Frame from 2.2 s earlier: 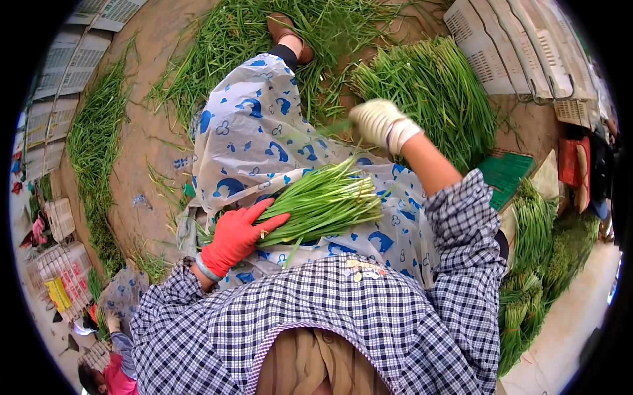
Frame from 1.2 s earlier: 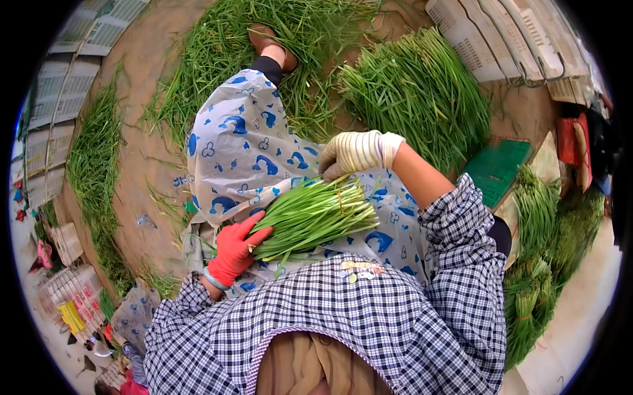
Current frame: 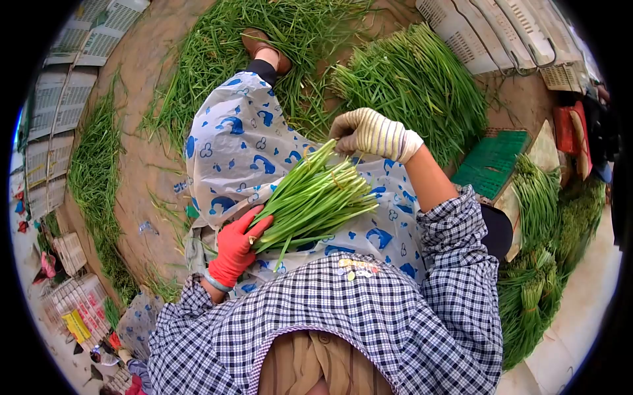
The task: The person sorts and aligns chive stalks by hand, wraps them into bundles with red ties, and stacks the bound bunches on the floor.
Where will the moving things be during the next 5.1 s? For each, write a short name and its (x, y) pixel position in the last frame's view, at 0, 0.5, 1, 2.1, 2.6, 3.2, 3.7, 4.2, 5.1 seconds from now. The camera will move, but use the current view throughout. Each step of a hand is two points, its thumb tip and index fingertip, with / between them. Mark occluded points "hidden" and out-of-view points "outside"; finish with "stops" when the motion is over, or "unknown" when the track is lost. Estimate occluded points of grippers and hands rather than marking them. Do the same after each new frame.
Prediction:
bunch of green chives: (309, 202) (307, 201) (294, 177) (265, 176) (268, 177) (263, 176) (288, 187) (293, 188) (280, 187)
left hand: (258, 238)/(271, 218) (258, 232)/(265, 214) (272, 249)/(269, 218) (261, 245)/(263, 243) (268, 249)/(268, 234) (267, 248)/(266, 224) (277, 254)/(275, 224) (277, 254)/(275, 222) (271, 250)/(266, 216)
right hand: (341, 145)/(336, 139) (379, 139)/(369, 127) (367, 103)/(362, 94) (377, 99)/(373, 99) (291, 159)/(289, 128) (272, 47)/(284, 31) (292, 117)/(277, 121) (301, 123)/(289, 125) (291, 84)/(288, 70)

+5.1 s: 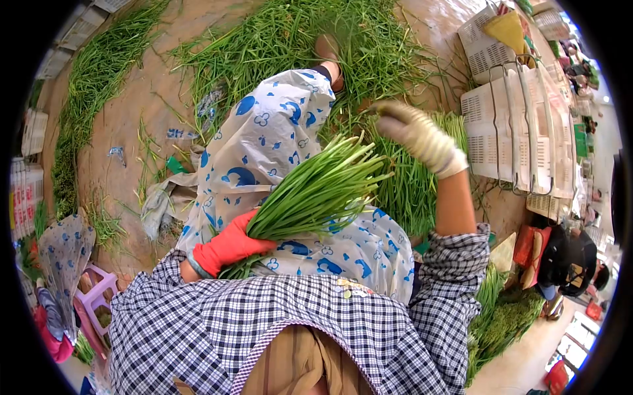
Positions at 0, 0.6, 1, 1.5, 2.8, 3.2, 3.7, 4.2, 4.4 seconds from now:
bunch of green chives: (312, 195) (301, 184) (297, 180) (295, 183) (297, 166) (302, 168) (306, 169) (316, 172) (322, 177)
left hand: (276, 246)/(283, 213) (272, 245)/(284, 221) (266, 242)/(278, 223) (265, 246)/(276, 226) (258, 231)/(276, 220) (271, 230)/(285, 212) (270, 245)/(283, 222) (278, 245)/(290, 222) (284, 247)/(294, 221)
right hand: (377, 122)/(377, 107) (361, 157)/(365, 139) (433, 104)/(432, 97) (322, 156)/(319, 134) (473, 51)/(489, 41) (368, 155)/(363, 152) (449, 88)/(442, 84) (392, 122)/(388, 115) (392, 110)/(383, 96)

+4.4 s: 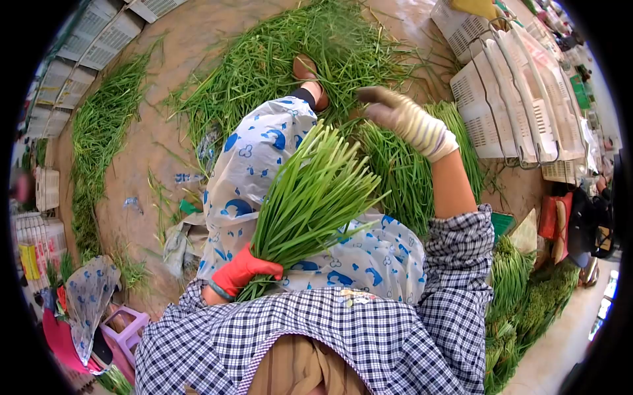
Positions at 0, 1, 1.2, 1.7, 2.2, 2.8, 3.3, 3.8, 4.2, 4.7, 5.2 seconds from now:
bunch of green chives: (309, 199) (282, 190) (279, 193) (281, 186) (288, 190) (278, 208) (275, 212) (279, 211) (285, 211) (283, 213) (298, 161)
left hand: (283, 270)/(290, 245) (261, 259)/(279, 251) (253, 256)/(273, 251) (255, 257)/(277, 249) (263, 257)/(283, 246) (269, 262)/(280, 243) (258, 263)/(268, 241) (241, 180)/(222, 127) (316, 165)/(312, 119) (315, 179)/(308, 123) (217, 43)/(219, 21)
right hand: (357, 120)/(348, 108) (342, 179)/(353, 175) (363, 208)/(373, 200) (352, 139)/(347, 130) (354, 108)/(347, 97) (375, 176)/(327, 159) (358, 200)/(324, 173) (322, 162)/(314, 155) (324, 170)/(319, 155) (328, 165)/(320, 159) (456, 105)/(436, 97)

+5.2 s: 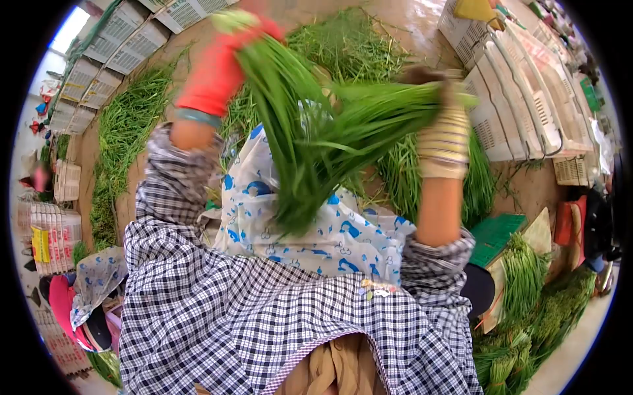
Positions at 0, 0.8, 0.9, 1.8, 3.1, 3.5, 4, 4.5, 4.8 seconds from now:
bunch of green chives: (316, 133) (203, 178) (232, 196) (333, 216) (457, 178) (456, 176) (391, 193) (371, 192) (360, 178)
left hand: (252, 38)/(253, 22) (163, 85)/(202, 29) (234, 107)/(270, 80) (319, 226)/(350, 222) (300, 201)/(323, 191) (392, 179)/(403, 108) (394, 201)/(414, 201) (377, 195)/(390, 191) (364, 179)/(380, 167)
right hand: (448, 83)/(432, 80) (302, 48)/(280, 63) (312, 101)/(289, 107) (422, 78)/(431, 63) (552, 182)/(551, 174) (540, 152)/(539, 141) (430, 103)/(433, 102) (431, 127)/(423, 125) (424, 89)/(437, 73)

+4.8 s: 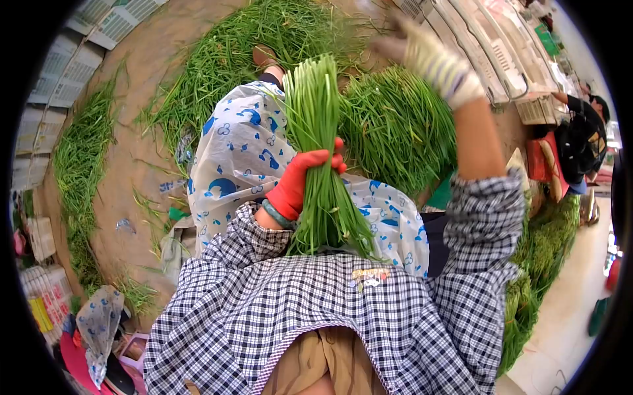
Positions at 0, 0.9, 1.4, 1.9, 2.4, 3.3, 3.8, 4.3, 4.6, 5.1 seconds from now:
bunch of green chives: (320, 153) (377, 167) (384, 82) (256, 179) (253, 197) (252, 186) (245, 183) (315, 172) (496, 197) (518, 243)
left hand: (325, 153)/(340, 136) (373, 160)/(377, 138) (340, 198)/(349, 167) (247, 257)/(266, 251) (241, 279)/(265, 267) (239, 274)/(254, 266) (245, 277)/(261, 268) (257, 214)/(272, 197) (442, 266)/(444, 236) (522, 175)/(535, 180)
right hand: (375, 44)/(387, 26) (382, 89)/(372, 66) (303, 182)/(284, 135) (221, 299)/(192, 270) (296, 177)/(285, 168) (380, 186)/(380, 174) (295, 157)/(292, 150) (273, 258)/(258, 258) (461, 219)/(466, 213) (520, 236)/(521, 230)

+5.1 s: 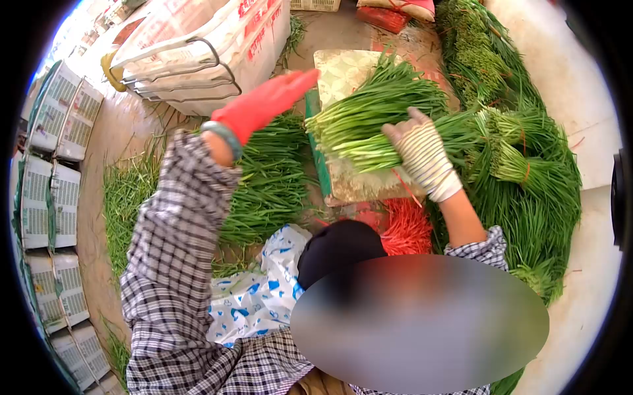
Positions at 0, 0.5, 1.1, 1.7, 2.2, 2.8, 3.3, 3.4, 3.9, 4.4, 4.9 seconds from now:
bunch of green chives: (405, 146) (382, 132) (385, 124) (380, 116) (385, 122) (386, 118) (389, 112) (391, 107) (384, 120) stops
second bunch of green chives: (376, 102) (389, 103) (387, 103) (385, 107) (387, 110) (387, 105) (391, 104) (393, 99) (389, 110) (390, 113) (385, 116)
red plastic tie: (405, 188) (405, 188) (405, 188) (405, 188) (405, 188) (371, 171) (363, 116) (365, 127) (367, 123) (369, 126) (372, 139)
left hand: (294, 103)/(314, 79) (360, 140)/(348, 121) (356, 148)/(345, 121) (356, 151)/(350, 112) (359, 148)/(348, 100) (358, 152)/(350, 102) (353, 145)/(355, 90) (354, 147)/(352, 114) (362, 142)/(352, 104) (350, 104)/(347, 101) (346, 95)/(347, 100)
right hand: (396, 137)/(389, 130) (364, 131)/(352, 97) (374, 155)/(360, 100) (365, 136)/(358, 100) (354, 193)/(357, 193) (370, 194)/(374, 188) (372, 125)/(372, 122) (362, 117)/(364, 113) (358, 103)/(361, 102) (359, 103)/(364, 102) (355, 111)/(357, 110)

